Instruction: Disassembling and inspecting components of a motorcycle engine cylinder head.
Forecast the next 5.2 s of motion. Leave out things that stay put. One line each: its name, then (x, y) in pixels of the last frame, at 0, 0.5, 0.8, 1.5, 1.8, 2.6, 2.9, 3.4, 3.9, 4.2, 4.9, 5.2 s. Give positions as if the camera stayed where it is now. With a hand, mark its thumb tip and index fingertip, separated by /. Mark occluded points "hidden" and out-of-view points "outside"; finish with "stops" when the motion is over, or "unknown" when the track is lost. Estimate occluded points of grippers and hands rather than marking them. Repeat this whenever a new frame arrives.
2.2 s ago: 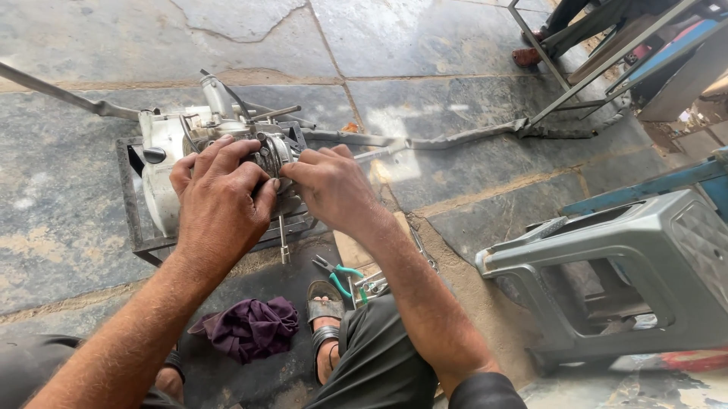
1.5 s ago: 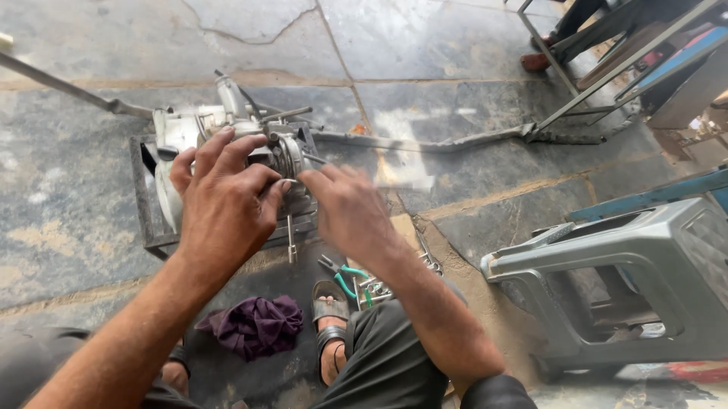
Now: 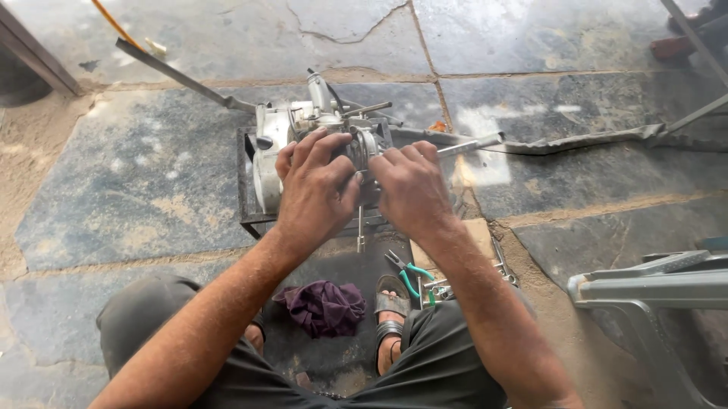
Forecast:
silver ring spanner: (432, 155) (426, 173) (416, 177) (426, 167) (430, 162) (418, 135) (423, 208) (443, 178) (431, 133) (420, 223) (446, 171) (427, 229)
left hand: (355, 181)/(349, 180) (351, 186)/(342, 183) (352, 189)/(348, 171) (369, 188)/(362, 169) (367, 193)/(358, 182) (360, 180)/(350, 172) (361, 177)/(352, 171) (370, 182)/(362, 175) (367, 178)/(358, 175) (369, 182)/(363, 174) (372, 183)/(366, 178) (373, 186)/(366, 181)
right hand: (384, 174)/(376, 170) (382, 184)/(376, 177) (383, 183)/(372, 176) (403, 164)/(393, 157) (397, 181)/(385, 171) (380, 165)/(369, 164) (385, 192)/(386, 183) (397, 185)/(390, 177) (385, 168)/(379, 162) (394, 193)/(394, 184) (403, 175)/(396, 176) (399, 205)/(397, 199)

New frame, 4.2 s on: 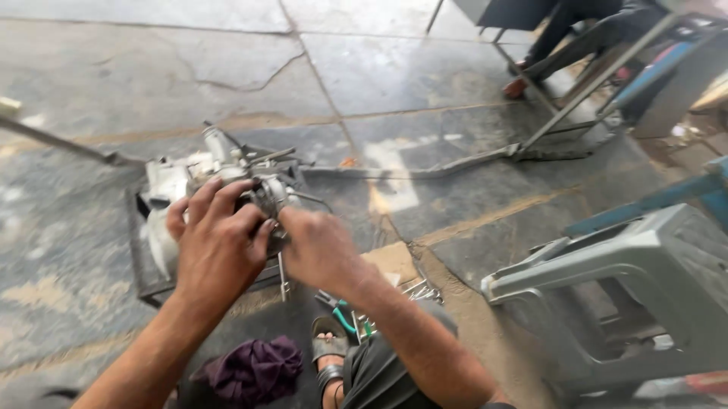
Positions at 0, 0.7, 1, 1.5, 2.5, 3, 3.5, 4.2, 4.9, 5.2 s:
silver ring spanner: (326, 260) (344, 205) (335, 264) (337, 214) (331, 250) (336, 195) (348, 197) (336, 228) (332, 211) (333, 235)
left hand: (268, 227)/(260, 220) (272, 227)/(265, 223) (273, 230)/(265, 226) (265, 221)/(259, 217) (267, 221)/(255, 219) (264, 225)/(250, 225) (264, 222)/(250, 222) (215, 192)/(207, 198) (254, 229)/(236, 198) (243, 213)/(225, 197)
right hand: (296, 235)/(294, 226) (303, 215)/(296, 216) (303, 246)/(301, 239) (300, 227)/(289, 219) (285, 240)/(294, 236) (291, 219)/(286, 217) (297, 214)/(288, 206) (298, 227)/(299, 220) (292, 223)/(283, 217) (304, 236)/(304, 237)

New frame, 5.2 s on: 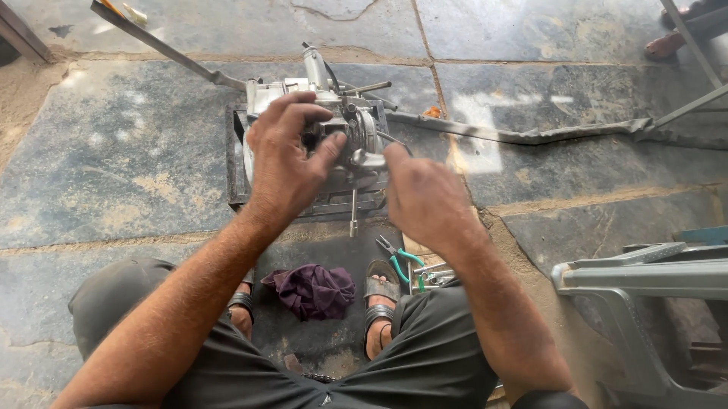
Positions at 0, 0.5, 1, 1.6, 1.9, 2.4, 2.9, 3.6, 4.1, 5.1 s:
silver ring spanner: (422, 185) (436, 142) (419, 205) (424, 138) (438, 192) (426, 120) (411, 215) (421, 212) (439, 117) (442, 197)
left hand: (337, 143)/(324, 123) (353, 159)/(335, 120) (354, 161)/(332, 97) (353, 161)/(329, 93) (359, 164)/(326, 89) (352, 163)/(329, 91) (355, 165)/(320, 85) (365, 164)/(341, 91) (364, 155)/(348, 88) (367, 160)/(345, 88)
right hand: (391, 180)/(390, 181) (382, 144)/(381, 148) (384, 185)/(384, 179) (387, 151)/(380, 146) (398, 189)/(393, 180) (390, 146)/(379, 139) (383, 194)/(386, 190) (392, 195)/(391, 192) (389, 139)/(387, 138) (397, 175)/(396, 169)

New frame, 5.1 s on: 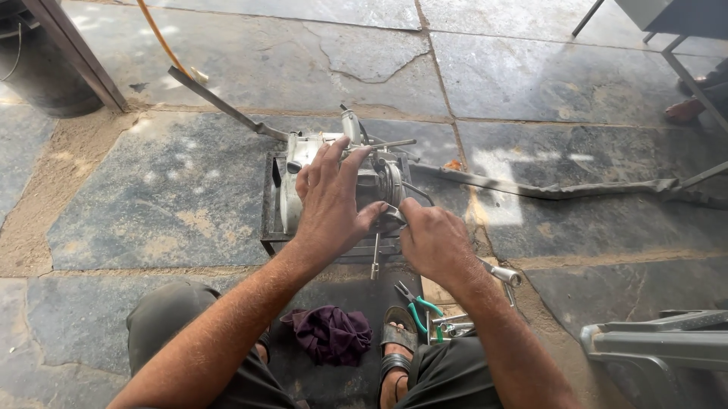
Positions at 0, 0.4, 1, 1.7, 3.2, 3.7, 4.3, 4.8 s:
silver ring spanner: (453, 245) (453, 243) (443, 212) (449, 237) (438, 244) (432, 246) (427, 246) (440, 213)
left hand: (383, 210)/(365, 150) (384, 207)/(360, 149) (380, 209)/(354, 148) (378, 211)/(354, 152) (391, 206)/(383, 157) (369, 193)/(350, 162) (320, 216)/(317, 204) (330, 226)/(325, 221)
right hand: (410, 224)/(410, 219) (414, 224)/(413, 224) (405, 216)/(401, 205) (389, 219)/(408, 231) (405, 224)/(410, 221) (396, 228)/(404, 223) (397, 233)/(406, 230) (420, 211)/(422, 213)

